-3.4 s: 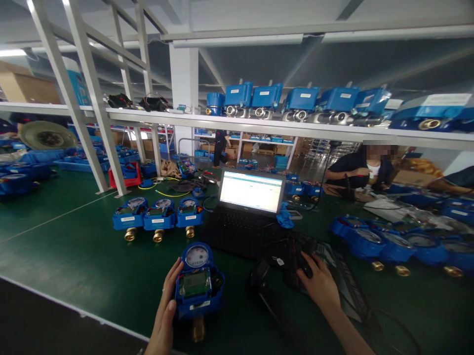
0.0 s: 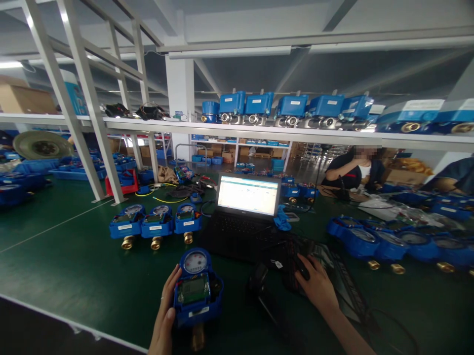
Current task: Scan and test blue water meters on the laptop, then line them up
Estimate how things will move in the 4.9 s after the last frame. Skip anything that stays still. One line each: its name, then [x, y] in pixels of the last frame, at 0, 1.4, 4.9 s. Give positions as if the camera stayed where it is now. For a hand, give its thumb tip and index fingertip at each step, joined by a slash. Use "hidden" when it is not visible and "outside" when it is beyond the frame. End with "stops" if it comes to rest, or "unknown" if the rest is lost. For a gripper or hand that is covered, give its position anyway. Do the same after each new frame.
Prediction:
black handheld barcode scanner: [263, 289] [263, 289] [258, 325]
black computer mouse: [302, 267] [303, 268] [300, 283]
right hand: [299, 269]/[298, 256] [300, 268]/[299, 256] [261, 354]/[262, 312]

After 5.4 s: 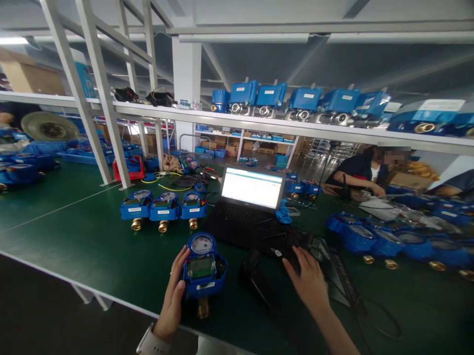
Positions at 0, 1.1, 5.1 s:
black computer mouse: [295, 261] [302, 254] [304, 253]
right hand: [284, 261]/[290, 249] [300, 257]/[302, 247] [300, 257]/[302, 246]

